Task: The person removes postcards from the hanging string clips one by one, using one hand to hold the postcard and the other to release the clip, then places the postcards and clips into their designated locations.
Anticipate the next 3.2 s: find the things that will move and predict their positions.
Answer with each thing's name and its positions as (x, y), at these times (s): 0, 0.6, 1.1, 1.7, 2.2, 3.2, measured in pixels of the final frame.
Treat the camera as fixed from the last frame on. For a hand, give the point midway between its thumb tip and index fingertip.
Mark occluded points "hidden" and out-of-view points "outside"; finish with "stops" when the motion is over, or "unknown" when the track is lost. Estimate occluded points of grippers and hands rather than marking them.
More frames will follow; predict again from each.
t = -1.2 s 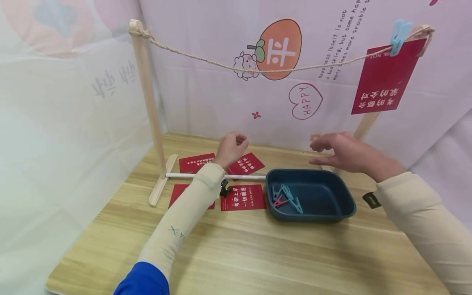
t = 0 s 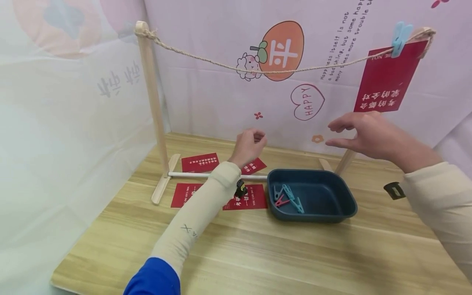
left hand: (271, 137) (284, 135) (302, 127) (329, 120) (350, 118) (363, 115)
right hand: (333, 139) (355, 118) (384, 92) (414, 47) (425, 23) (409, 29)

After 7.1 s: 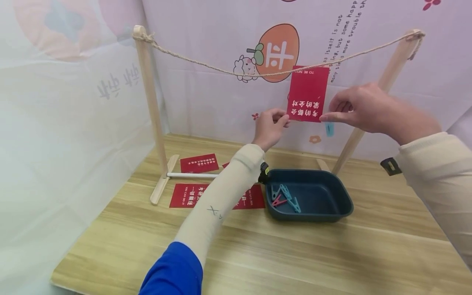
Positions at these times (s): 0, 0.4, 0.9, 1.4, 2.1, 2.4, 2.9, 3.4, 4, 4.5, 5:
red postcard with white Chinese text: (308, 94) (303, 98) (301, 102) (294, 109) (275, 123) (270, 127) (266, 135) (257, 147) (249, 166) (242, 182) (239, 198)
light blue clothespin: (330, 127) (329, 138) (325, 151) (322, 162) (316, 175) (314, 178) (310, 186) (310, 190) (306, 194) (305, 196) (302, 196)
left hand: (294, 115) (289, 117) (286, 121) (278, 127) (259, 136) (254, 137) (246, 140) (237, 146) (229, 157) (224, 168) (223, 183)
right hand: (332, 120) (330, 131) (326, 146) (321, 157) (316, 170) (313, 173) (310, 181) (309, 185) (305, 190) (305, 190) (301, 191)

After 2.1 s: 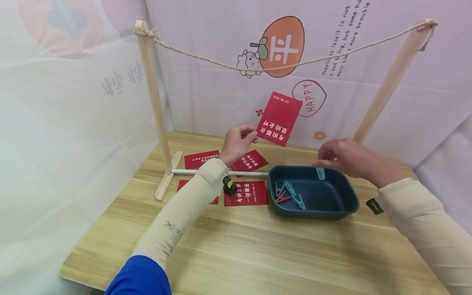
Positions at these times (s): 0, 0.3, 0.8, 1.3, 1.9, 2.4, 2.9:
red postcard with white Chinese text: (279, 119) (274, 123) (269, 131) (261, 144) (252, 163) (245, 179) (243, 195)
light blue clothespin: (321, 172) (318, 175) (314, 183) (314, 188) (310, 192) (309, 194) (306, 194)
left hand: (262, 132) (257, 134) (249, 136) (241, 143) (232, 154) (227, 165) (226, 180)
right hand: (320, 167) (318, 170) (314, 179) (314, 182) (309, 187) (309, 187) (305, 188)

